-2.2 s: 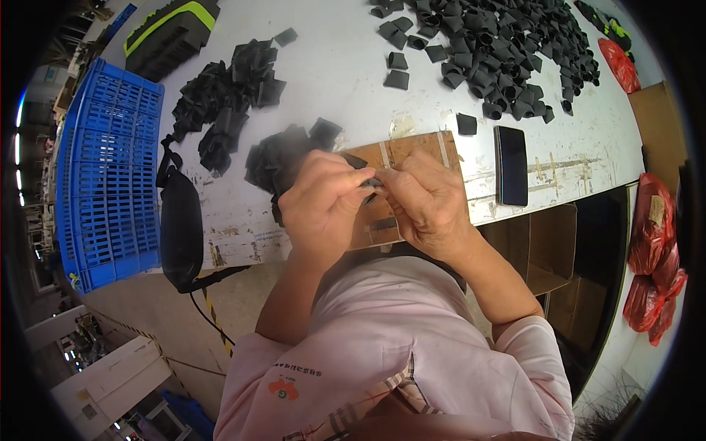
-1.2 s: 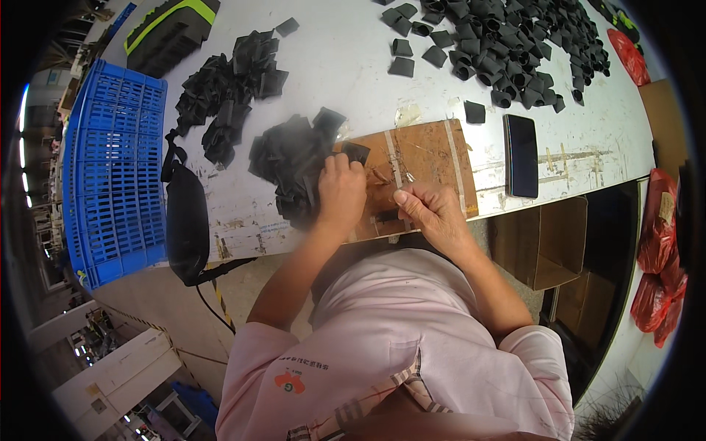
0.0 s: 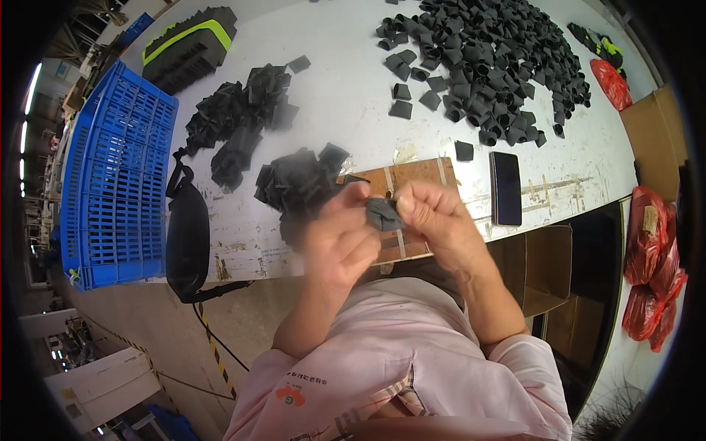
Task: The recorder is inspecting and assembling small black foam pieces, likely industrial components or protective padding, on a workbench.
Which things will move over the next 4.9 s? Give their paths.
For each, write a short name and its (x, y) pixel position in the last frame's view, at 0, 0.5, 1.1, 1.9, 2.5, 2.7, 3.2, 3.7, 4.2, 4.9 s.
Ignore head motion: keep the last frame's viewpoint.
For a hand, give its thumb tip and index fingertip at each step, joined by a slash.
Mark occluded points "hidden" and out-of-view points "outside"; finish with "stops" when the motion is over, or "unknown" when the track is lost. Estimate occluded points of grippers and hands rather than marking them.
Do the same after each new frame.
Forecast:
small black fabric sleeve: (382, 214) (388, 203) (371, 203) (385, 197) (472, 76) hidden hidden hidden hidden hidden
small black fabric sleeve: (353, 180) (353, 180) (353, 180) (353, 180) (364, 186) (366, 195) (371, 225) (376, 217) (376, 207) (393, 232)
left hand: (356, 210)/(364, 190) (376, 197)/(367, 162) (345, 205)/(351, 197) (376, 199)/(375, 189) (370, 192)/(357, 178) (359, 189)/(355, 183) (352, 232)/(353, 215) (369, 225)/(370, 223) (368, 219)/(360, 211) (372, 228)/(371, 215)
right hand: (401, 198)/(401, 218) (407, 195)/(414, 176) (393, 204)/(396, 193) (389, 207)/(397, 196) (438, 148)/(422, 155) (414, 206)/(404, 214) (378, 236)/(382, 230) (386, 242)/(393, 228) (388, 220)/(388, 208) (408, 227)/(408, 235)

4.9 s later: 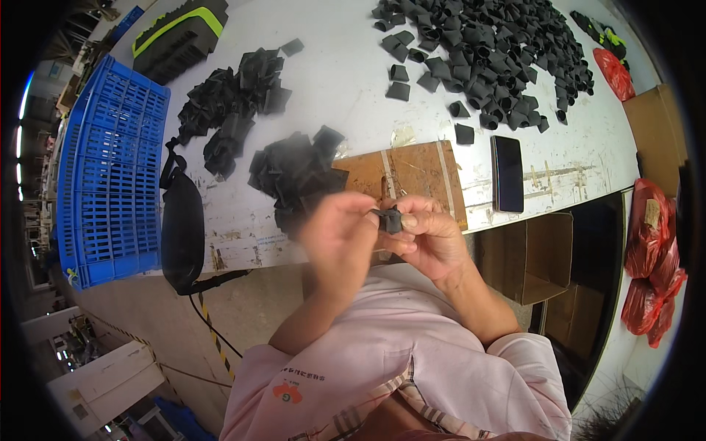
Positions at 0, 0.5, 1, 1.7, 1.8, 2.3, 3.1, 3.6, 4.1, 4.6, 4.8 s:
small black fabric sleeve: (388, 220) (391, 214) (387, 207) (393, 213) (392, 200) (380, 191) (378, 190) (383, 187) (387, 193) (392, 186) (393, 192)
left hand: (367, 216)/(365, 202) (383, 225)/(382, 216) (374, 220)/(370, 214) (357, 213)/(371, 177) (359, 192)/(359, 168) (354, 190)/(359, 164) (356, 190)/(353, 164) (369, 182)/(380, 171) (372, 185)/(368, 178) (376, 188)/(375, 176) (354, 183)/(349, 179)
right hand: (404, 215)/(404, 223) (402, 203)/(402, 219) (390, 220)/(400, 219) (423, 202)/(411, 207) (418, 177)/(411, 189) (395, 165)/(398, 187) (392, 180)/(400, 176) (390, 193)/(389, 173) (376, 209)/(391, 172) (394, 188)/(400, 166) (375, 216)/(389, 180)

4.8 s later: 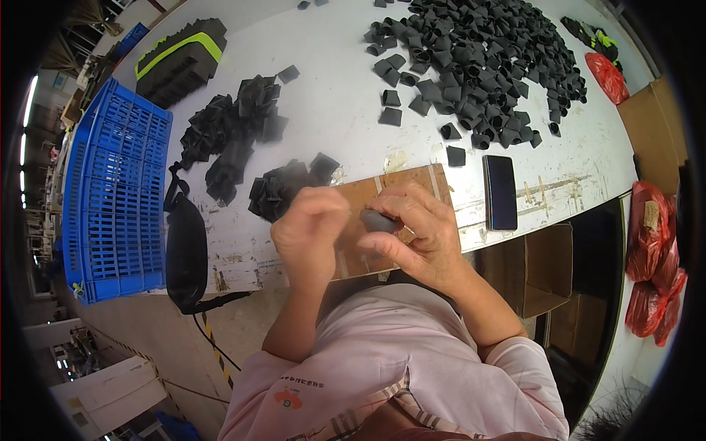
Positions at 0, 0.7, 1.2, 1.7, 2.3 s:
small black fabric sleeve: (379, 222) (358, 217) (379, 212) (360, 219) hidden
left hand: (345, 212)/(340, 210) (330, 217)/(328, 209) (356, 217)/(349, 212) (339, 217)/(337, 217) (320, 160)/(308, 152)
right hand: (364, 244)/(377, 209) (367, 235)/(376, 209) (383, 220)/(380, 203) (383, 223)/(377, 209) (415, 178)/(404, 189)

